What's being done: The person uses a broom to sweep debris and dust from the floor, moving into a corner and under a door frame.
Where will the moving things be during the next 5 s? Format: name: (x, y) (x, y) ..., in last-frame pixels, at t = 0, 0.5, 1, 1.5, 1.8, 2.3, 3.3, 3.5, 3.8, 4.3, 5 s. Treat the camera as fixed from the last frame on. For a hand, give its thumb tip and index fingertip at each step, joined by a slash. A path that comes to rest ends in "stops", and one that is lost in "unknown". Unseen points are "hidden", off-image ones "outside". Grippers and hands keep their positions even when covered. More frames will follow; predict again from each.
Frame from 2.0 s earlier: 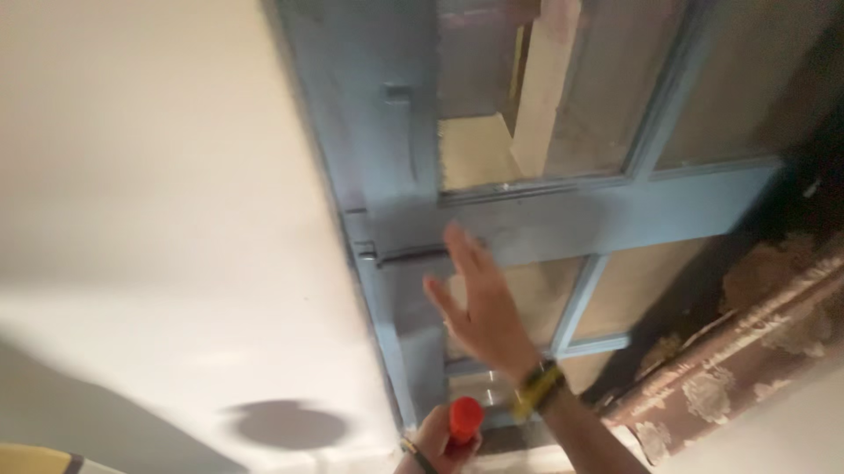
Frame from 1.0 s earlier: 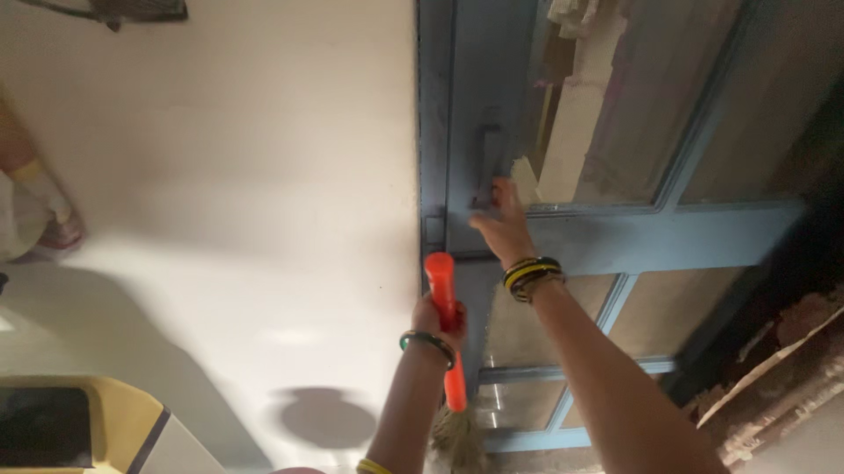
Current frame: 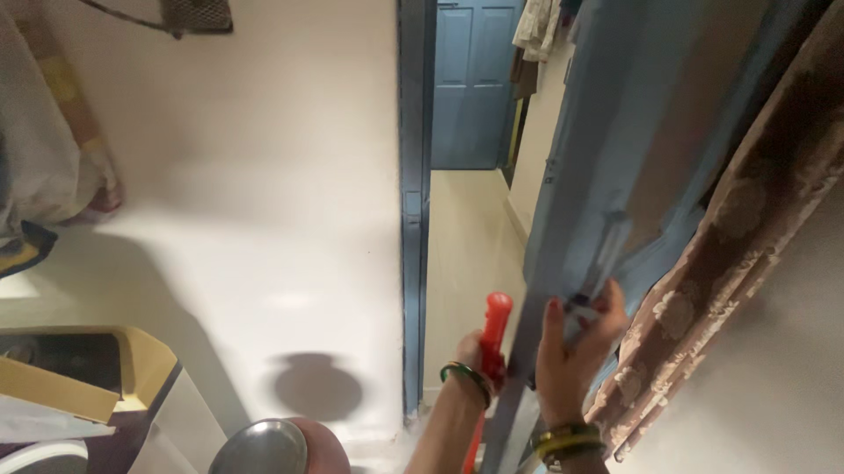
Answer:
grass broom with orange handle: (483, 402) (541, 407) (648, 432) (684, 398) (628, 378) (620, 378) (579, 378) (565, 357) (554, 340) (543, 345) (509, 312)
blue door with mesh panels: (626, 250) (804, 306) outside outside outside outside outside outside hidden hidden hidden
left hand: (484, 329)/(502, 336) (546, 335)/(581, 341) (708, 401)/(713, 392) (784, 465)/(800, 442) outside/(720, 461) outside (573, 443)/(544, 404) (570, 410)/(543, 378) (575, 391)/(547, 365) (557, 350)/(542, 356) (530, 370)/(516, 367)
right hand: (555, 302)/(598, 278) (573, 376)/(590, 335) outside outside (735, 465)/(694, 449) (624, 439)/(616, 440) (585, 418)/(593, 427) (576, 395)/(590, 395) (578, 376)/(589, 370) (584, 381)/(587, 361) (527, 328)/(517, 309)

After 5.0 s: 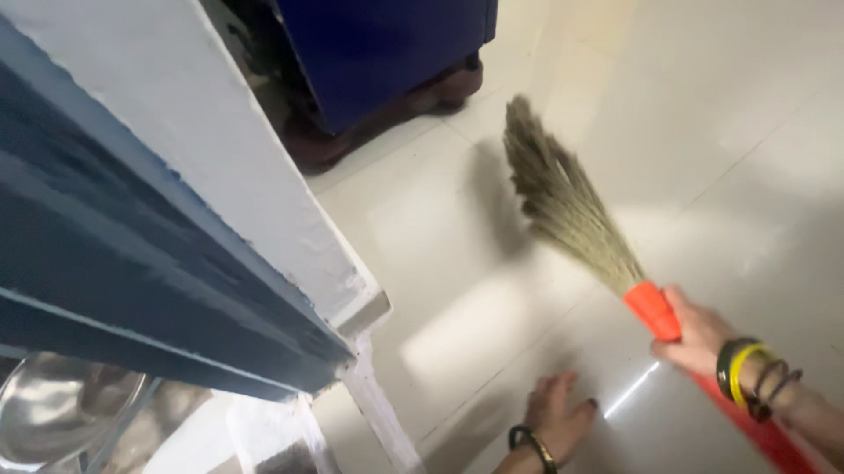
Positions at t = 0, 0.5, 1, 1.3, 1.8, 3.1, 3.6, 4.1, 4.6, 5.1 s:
grass broom with orange handle: (642, 298) (760, 343) (741, 296) (749, 283) (627, 270) (617, 284) (593, 293) (616, 242) (586, 212) (588, 283)
left hand: (594, 407)/(578, 381) (488, 371)/(451, 353) (511, 378)/(467, 352) (513, 369)/(462, 344) (512, 366)/(467, 342) (549, 320)/(501, 284) (575, 326)/(520, 285) (556, 298)/(535, 247) (567, 278)/(560, 225) (571, 273)/(557, 228)
right hand: (653, 344)/(663, 304) (730, 363)/(717, 323) (745, 336)/(748, 312) (719, 336)/(732, 315) (620, 285)/(653, 281) (617, 307)/(637, 292) (595, 311)/(600, 298) (610, 255)/(627, 241) (578, 218)/(595, 242) (583, 296)/(597, 299)

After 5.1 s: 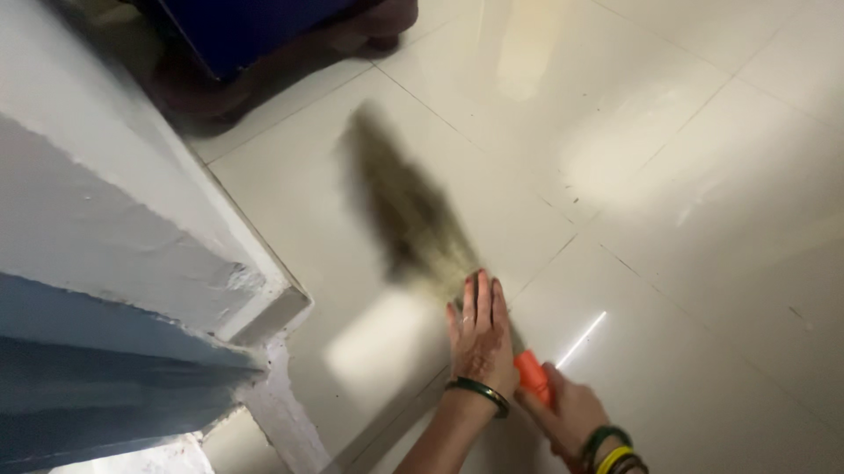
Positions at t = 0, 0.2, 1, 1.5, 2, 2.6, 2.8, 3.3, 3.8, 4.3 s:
grass broom with orange handle: (524, 361) (551, 334) (561, 404) (691, 360) (727, 351) (655, 349) (628, 343) (574, 310) (474, 272) (626, 226)
left hand: (501, 352)/(488, 286) (503, 364)/(498, 297) (526, 381)/(559, 331) (613, 356)/(636, 281) (671, 360)/(669, 289) (637, 353)/(667, 296) (581, 335)/(606, 291) (552, 315)/(583, 243) (451, 292)/(459, 230) (560, 274)/(550, 206)
right hand: (514, 385)/(534, 380) (546, 344)/(564, 347) (556, 414)/(563, 428) (680, 376)/(700, 385) (718, 364)/(741, 371) (643, 363)/(671, 353) (622, 361)/(648, 358) (572, 326)/(581, 313) (475, 287)/(492, 280) (618, 234)/(633, 252)

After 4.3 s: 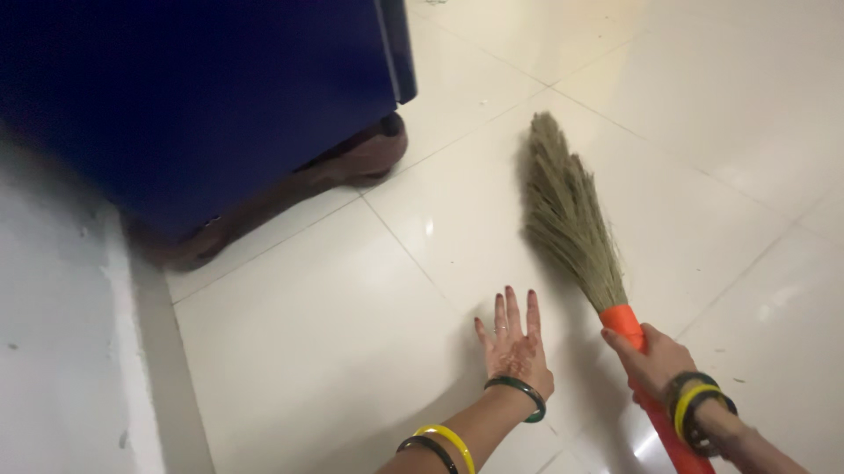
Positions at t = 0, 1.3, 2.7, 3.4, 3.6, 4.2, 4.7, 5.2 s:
grass broom with orange handle: (617, 320) (588, 382) (756, 312) (764, 386) (743, 364) (707, 371) outside outside
left hand: (536, 374)/(526, 294) (583, 402)/(549, 306) (787, 313)/(739, 321) (750, 394)/(767, 373) (731, 379)/(739, 356) (685, 370)/(726, 368) outside outside
right hand: (605, 331)/(628, 350) (587, 400)/(606, 398) (740, 330)/(755, 337) (842, 472)/outside (818, 455)/outside outside outside outside

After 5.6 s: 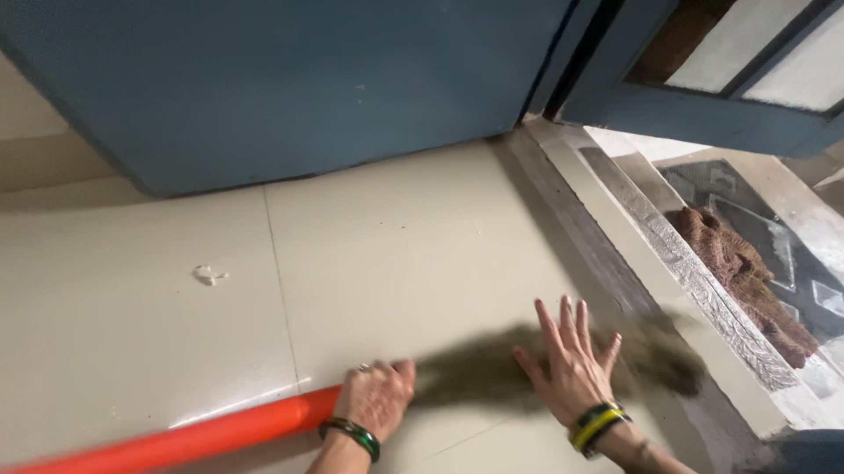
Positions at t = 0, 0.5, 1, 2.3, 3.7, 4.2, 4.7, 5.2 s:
grass broom with orange handle: (396, 390) (324, 397) (403, 340) (274, 378) outside outside outside outside
left hand: (396, 376)/(392, 369) (343, 409)/(321, 365) (409, 354)/(393, 330) (291, 378)/(273, 380) outside outside outside outside
right hand: (518, 353)/(541, 302) (530, 323)/(565, 274) (513, 349)/(540, 301) (417, 305)/(443, 256) (333, 393)/(332, 323) (278, 415)/(245, 344) (324, 417)/(355, 358) (301, 397)/(331, 344)

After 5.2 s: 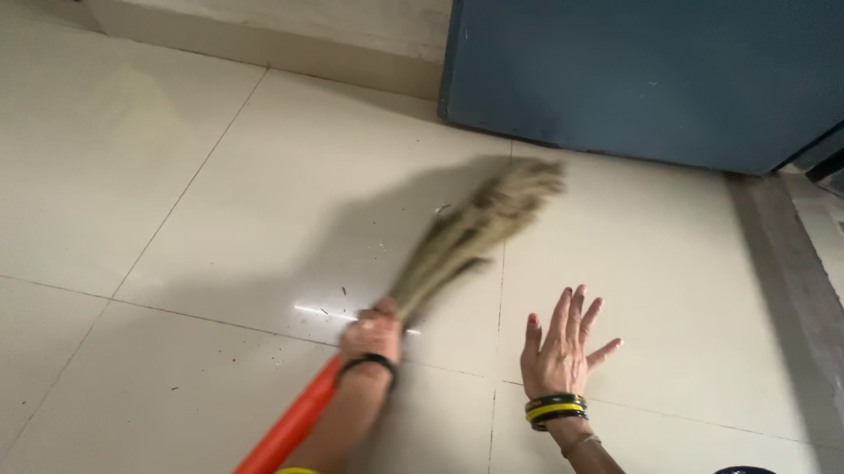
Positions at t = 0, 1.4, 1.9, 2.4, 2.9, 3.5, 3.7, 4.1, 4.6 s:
grass broom with orange handle: (386, 320) (229, 356) outside (73, 471) (328, 440) (105, 417) (132, 437) outside outside
small white scrap of debris: (443, 209) (443, 209) (443, 209) (112, 178) (67, 187) (73, 147) (187, 223) (425, 383) (23, 245)
left hand: (381, 323)/(377, 307) (249, 362)/(223, 348) outside (93, 467)/outside (327, 454)/(316, 438) (124, 413)/(98, 422) (149, 442)/(116, 440) outside outside
right hand: (534, 317)/(571, 289) (429, 309)/(458, 266) (352, 431)/(366, 374) (358, 385)/(375, 327) (366, 381)/(384, 323) (353, 383)/(372, 323) (341, 386)/(362, 319) outside/(293, 471) (333, 409)/(345, 341)

